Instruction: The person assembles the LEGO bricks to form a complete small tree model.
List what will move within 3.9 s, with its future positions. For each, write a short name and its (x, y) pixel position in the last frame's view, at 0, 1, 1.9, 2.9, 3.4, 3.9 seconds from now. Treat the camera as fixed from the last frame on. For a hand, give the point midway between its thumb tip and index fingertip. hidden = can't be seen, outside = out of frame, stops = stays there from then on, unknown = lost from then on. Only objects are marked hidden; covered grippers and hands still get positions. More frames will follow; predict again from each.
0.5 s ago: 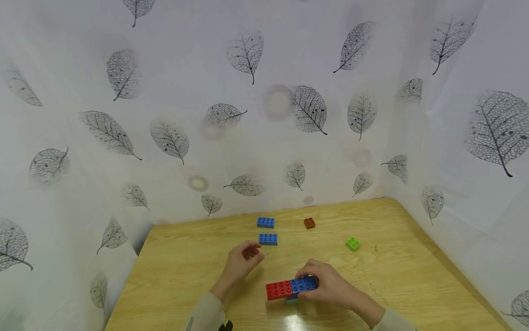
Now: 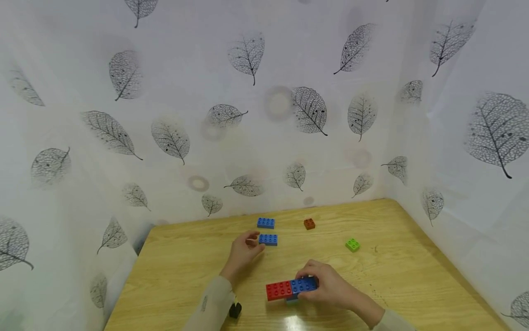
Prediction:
blue 2x4 LEGO brick: (268, 239) (268, 240) (265, 241) (275, 265) (281, 277) (283, 282)
left hand: (262, 240) (263, 242) (260, 244) (269, 268) (274, 279) (276, 284)

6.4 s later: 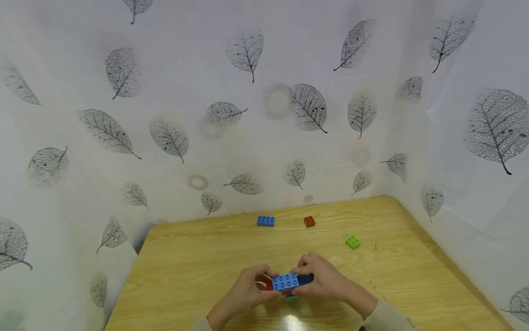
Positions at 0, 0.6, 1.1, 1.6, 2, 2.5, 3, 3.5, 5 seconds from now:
lime green 2x2 LEGO brick: (353, 242) (353, 242) (353, 242) (353, 242) (353, 242) (353, 242) (353, 241) (353, 241) (312, 264)
right hand: (290, 282) (290, 282) (290, 282) (292, 281) (319, 256) (348, 244) (353, 241) (354, 244) (312, 267)

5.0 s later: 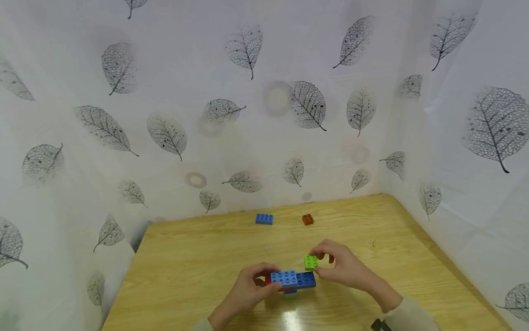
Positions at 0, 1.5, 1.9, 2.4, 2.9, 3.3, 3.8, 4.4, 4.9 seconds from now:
lime green 2x2 LEGO brick: (311, 262) (304, 274) stops
left hand: (280, 277) (281, 277) (281, 277) (280, 278) (280, 278) (280, 278) (264, 245) (259, 224) (258, 219)
right hand: (311, 265) (298, 278) (297, 276) (297, 277) (297, 278) stops

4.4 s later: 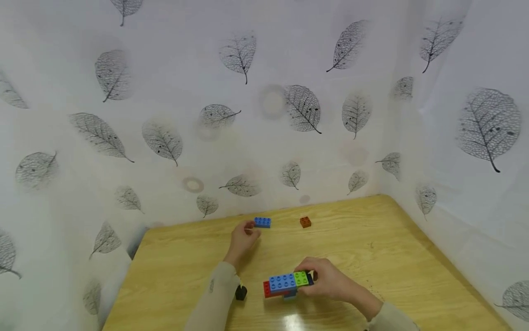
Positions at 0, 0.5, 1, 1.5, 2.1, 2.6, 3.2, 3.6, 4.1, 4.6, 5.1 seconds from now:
blue 2x4 LEGO brick: (262, 222) (262, 222) (264, 223) (266, 222) (264, 227) (269, 236) (277, 248) (280, 259) (287, 269) (289, 276) (290, 278)
left hand: (256, 227) (256, 222) (257, 224) (262, 227) (259, 231) (264, 240) (270, 253) (273, 263) (280, 273) (282, 280) (283, 282)

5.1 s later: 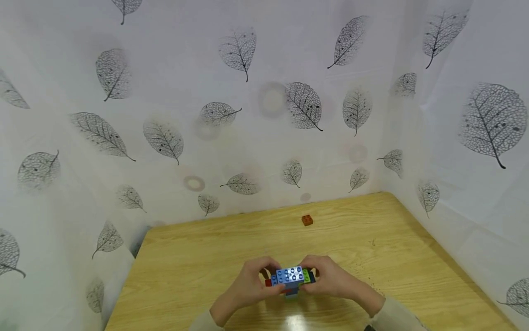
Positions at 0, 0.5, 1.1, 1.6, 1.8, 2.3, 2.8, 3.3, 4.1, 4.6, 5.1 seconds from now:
right hand: (297, 283) (294, 277) (294, 279) (293, 279) (292, 274) (300, 239) (305, 225) (308, 218) (308, 218) (306, 221) (305, 226)

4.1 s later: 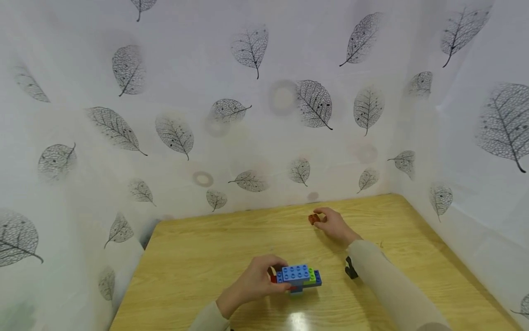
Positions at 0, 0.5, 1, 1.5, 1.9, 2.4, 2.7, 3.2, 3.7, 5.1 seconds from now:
blue 2x4 LEGO brick: (288, 281) (288, 282) (288, 282) (288, 282) (288, 282) (287, 282) (287, 281) (287, 282) (287, 281) (285, 269)
blue 2x4 LEGO brick: (295, 273) (295, 273) (296, 273) (295, 273) (296, 273) (295, 274) (294, 274) (294, 274) (294, 274) (291, 261)
brown 2x2 LEGO brick: (314, 219) (312, 221) (311, 224) (305, 231) (300, 243) (297, 257) (295, 265) (296, 269) (296, 269) (291, 253)
left hand: (291, 279) (291, 279) (291, 279) (291, 279) (290, 279) (290, 279) (291, 279) (290, 278) (291, 279) (286, 264)
right hand: (315, 218) (313, 220) (312, 225) (306, 233) (300, 245) (297, 259) (296, 267) (296, 271) (297, 273) (295, 258)

